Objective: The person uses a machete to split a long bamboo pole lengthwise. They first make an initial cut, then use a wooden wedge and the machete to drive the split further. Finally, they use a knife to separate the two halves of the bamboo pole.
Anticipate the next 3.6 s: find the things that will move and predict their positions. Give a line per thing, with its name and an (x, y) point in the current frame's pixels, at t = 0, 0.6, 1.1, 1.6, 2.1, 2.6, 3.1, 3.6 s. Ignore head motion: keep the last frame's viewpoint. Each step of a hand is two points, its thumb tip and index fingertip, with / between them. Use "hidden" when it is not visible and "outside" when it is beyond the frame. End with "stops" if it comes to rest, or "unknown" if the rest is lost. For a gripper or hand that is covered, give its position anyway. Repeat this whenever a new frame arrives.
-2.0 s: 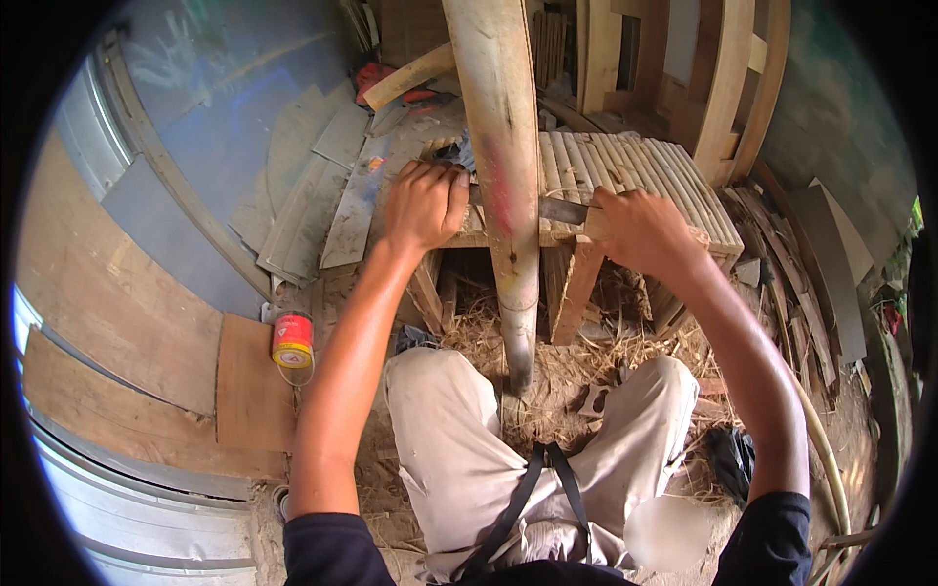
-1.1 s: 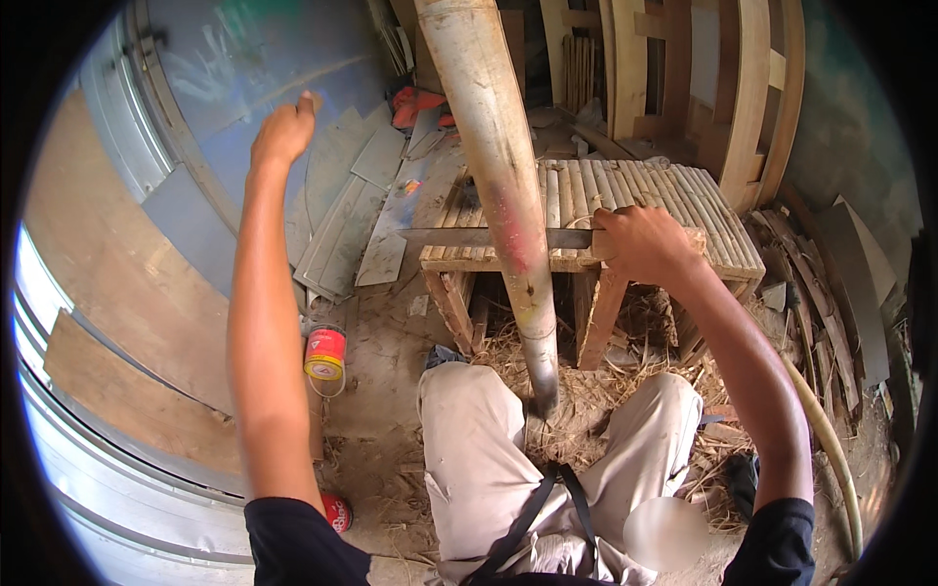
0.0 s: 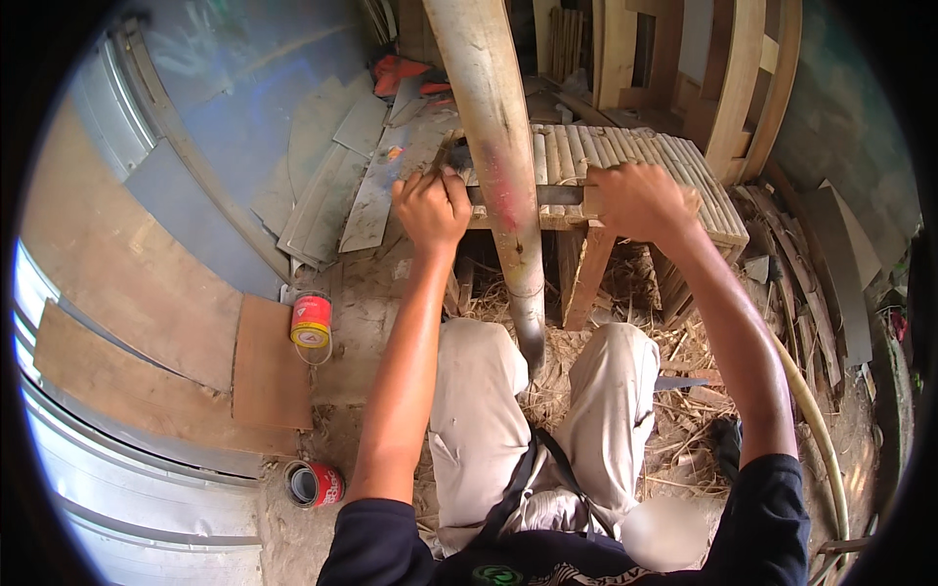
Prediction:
machete with wooden handle: (551, 195) (592, 163) (607, 155) (547, 219) (563, 237) (554, 267) (564, 268) (582, 241)
bamboo pole / split bamboo half: (506, 183) (529, 175) (555, 171) (494, 194) (526, 202) (522, 185) (526, 200) (548, 186)
left hand: (449, 170)/(452, 188) (455, 152)/(455, 172) (487, 103)/(472, 129) (439, 174)/(434, 194) (472, 185)/(470, 200) (569, 144)/(499, 117) (506, 174)/(497, 172) (500, 180)/(479, 205)
right hand: (618, 203)/(606, 185) (659, 180)/(645, 164) (675, 185)/(665, 160) (611, 221)/(601, 204) (612, 262)/(613, 242) (584, 321)/(597, 305) (605, 322)/(617, 303) (629, 268)/(633, 242)

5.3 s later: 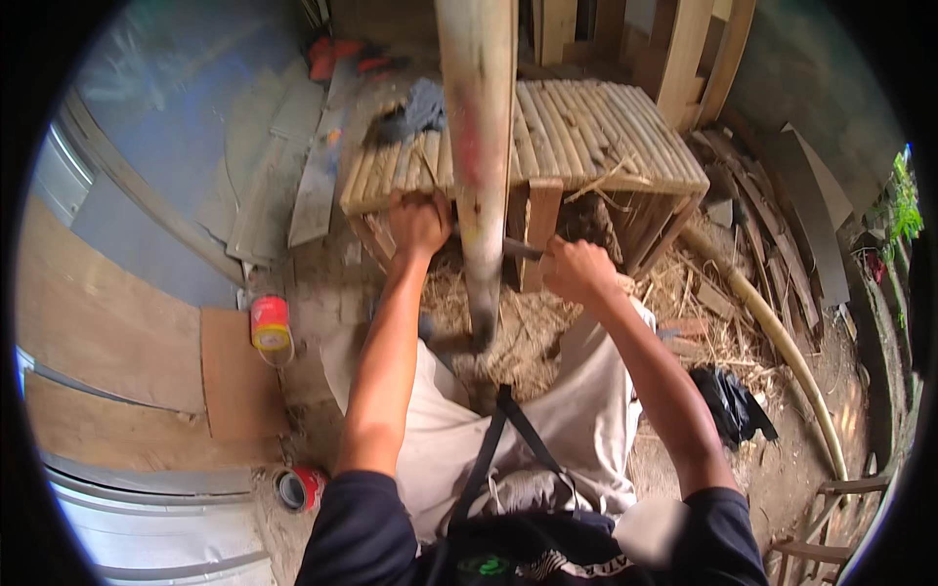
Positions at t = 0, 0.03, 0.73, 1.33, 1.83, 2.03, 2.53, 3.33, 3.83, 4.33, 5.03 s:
machete with wooden handle: (516, 249) (515, 248) (513, 249) (492, 281) (478, 310) (481, 309) (476, 337) (470, 313) (480, 309) (484, 318) (488, 311)
bamboo pole / split bamboo half: (478, 154) (472, 152) (474, 147) (416, 158) (381, 168) (403, 160) (376, 179) (383, 154) (425, 160) (418, 159) (451, 160)
split bamboo half: hidden hidden hidden (449, 145) (432, 158) (455, 156) (433, 164) (430, 156) (500, 163) (459, 170) (490, 177)
left hand: (441, 193)/(434, 207) (439, 197)/(432, 213) (440, 184)/(433, 202) (349, 140)/(322, 118) (415, 144)/(385, 120) (441, 144)/(408, 117) (399, 187)/(408, 152) (398, 128)/(391, 112) (414, 126)/(429, 117) (411, 84)/(415, 88) (460, 74)/(446, 73)
right hand: (552, 268)/(560, 250) (549, 268)/(558, 252) (548, 276)/(553, 256) (517, 308)/(525, 292) (468, 336)/(485, 353) (473, 340)/(478, 349) (460, 373)/(464, 378) (465, 340)/(467, 338) (473, 356)/(466, 352) (474, 356)/(478, 354) (492, 344)/(497, 345)

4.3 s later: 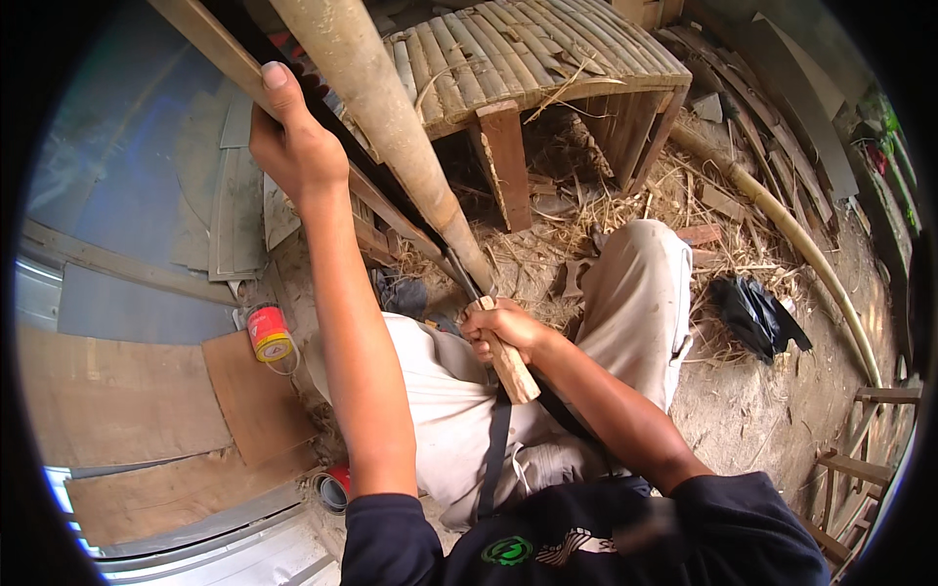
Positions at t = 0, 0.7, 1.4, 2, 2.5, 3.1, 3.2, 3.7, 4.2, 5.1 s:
machete with wooden handle: (467, 283) (474, 271) (476, 297) (482, 298) (509, 290) (552, 277) (557, 282) (639, 262) (631, 264) (465, 201)
bamboo pole / split bamboo half: (315, 139) (356, 125) (302, 148) (292, 175) (345, 147) (402, 115) (396, 113) (359, 131) (350, 149) (288, 166)
split bamboo half: (393, 129) (441, 128) (430, 135) (365, 162) (398, 144) (521, 126) (521, 125) (677, 176) (672, 231) (672, 231)
left hand: (265, 62)/(293, 62) (322, 24)/(327, 31) (219, 100)/(254, 80) (198, 134)/(218, 117) (265, 72)/(260, 62) (352, 16)/(366, 27) (332, 25)/(360, 28) (227, 75)/(290, 47) (199, 112)/(264, 76) (196, 170)/(259, 110)
right hand: (466, 327)/(471, 324) (485, 307)/(492, 306) (485, 334)/(494, 341) (485, 330)/(488, 334) (502, 321)/(510, 327) (550, 329)/(557, 327) (553, 331)/(560, 328) (618, 304)/(620, 307) (610, 302)/(612, 306) (485, 247)/(495, 260)

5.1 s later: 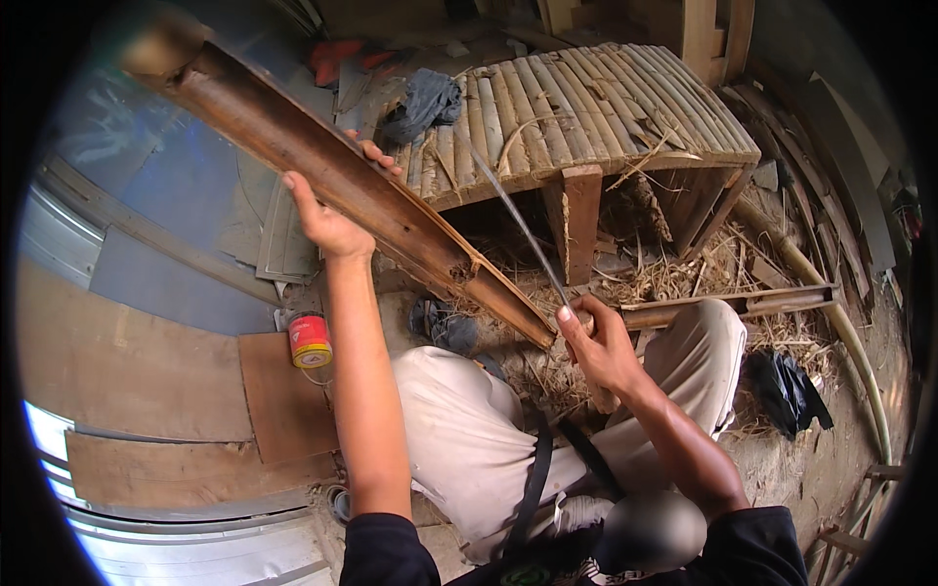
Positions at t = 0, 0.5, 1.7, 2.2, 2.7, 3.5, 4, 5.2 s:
machete with wooden handle: (542, 261) (540, 278) (491, 304) (495, 302) (494, 308) (531, 217) (531, 217) (507, 280)
bamboo pole / split bamboo half: (374, 198) (351, 194) (343, 187) (326, 187) (319, 185) (342, 228) (347, 225) (351, 226)
left hand: (275, 182)/(348, 132) (253, 186)/(325, 135) (258, 162)/(306, 137) (255, 174)/(303, 144) (255, 177)/(308, 146) (227, 207)/(286, 161) (226, 206)/(291, 159) (229, 203)/(294, 153)
right hand: (557, 311)/(561, 322) (583, 315)/(586, 310) (521, 327)/(520, 319) (518, 325)/(521, 315) (521, 333)/(531, 334) (556, 259)/(553, 277) (548, 260)/(547, 277) (528, 306)/(548, 314)

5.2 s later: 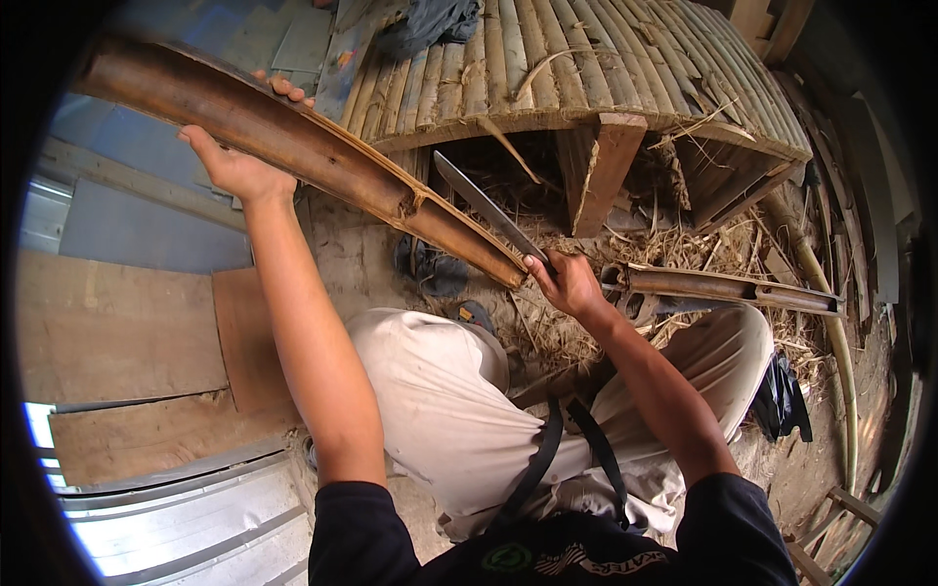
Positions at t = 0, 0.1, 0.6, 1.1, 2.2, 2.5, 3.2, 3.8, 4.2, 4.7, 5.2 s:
machete with wooden handle: (510, 227) (520, 222) (533, 198) (534, 197) (493, 234) (499, 226) (490, 237) (487, 225) (488, 237) (493, 217) (485, 238)
bamboo pole / split bamboo half: (325, 158) (326, 156) (324, 159) (324, 159) (305, 143) (305, 147) (302, 145) (298, 151) (295, 160) stops
left hand: (173, 144)/(259, 72) (171, 148)/(258, 75) (171, 147)/(256, 77) (170, 153)/(255, 81) (178, 142)/(271, 72) (176, 147)/(264, 76) (178, 147)/(263, 79) (178, 151)/(258, 87) (173, 164)/(248, 98) (172, 162)/(250, 96) (172, 169)/(244, 105)
right hand: (531, 260)/(552, 271) (528, 256)/(544, 274) (541, 238)/(545, 260) (536, 236)/(538, 264) (515, 263)/(533, 264) (521, 265)/(533, 265) (521, 263)/(538, 260) (517, 260)/(535, 256) (518, 262)/(537, 259) (517, 249)/(535, 250) (514, 261)/(536, 261)

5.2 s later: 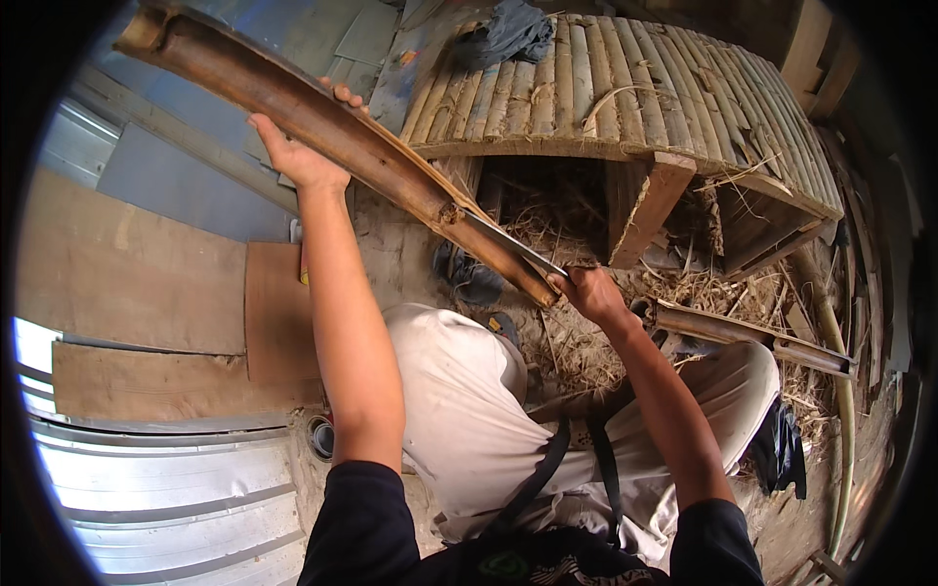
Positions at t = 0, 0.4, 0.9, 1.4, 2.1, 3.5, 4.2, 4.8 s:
machete with wooden handle: (528, 253) (529, 254) (533, 258) (508, 272) (504, 267) (509, 291) (518, 283) (534, 299)
bamboo pole / split bamboo half: (359, 149) (360, 146) (362, 147) (361, 149) (368, 146) (362, 163) (382, 141) (370, 143)
left hand: (241, 127)/(322, 82) (236, 131)/(323, 80) (245, 120)/(317, 80) (245, 124)/(330, 81) (253, 110)/(314, 85) (237, 140)/(324, 99) (251, 109)/(346, 71) (245, 122)/(343, 80)
right hand: (551, 279)/(572, 283) (551, 277)/(572, 281) (555, 286)/(565, 289) (543, 318)/(547, 292) (530, 311)/(535, 293) (543, 329)/(544, 306) (538, 323)/(548, 309) (562, 345)/(574, 344)

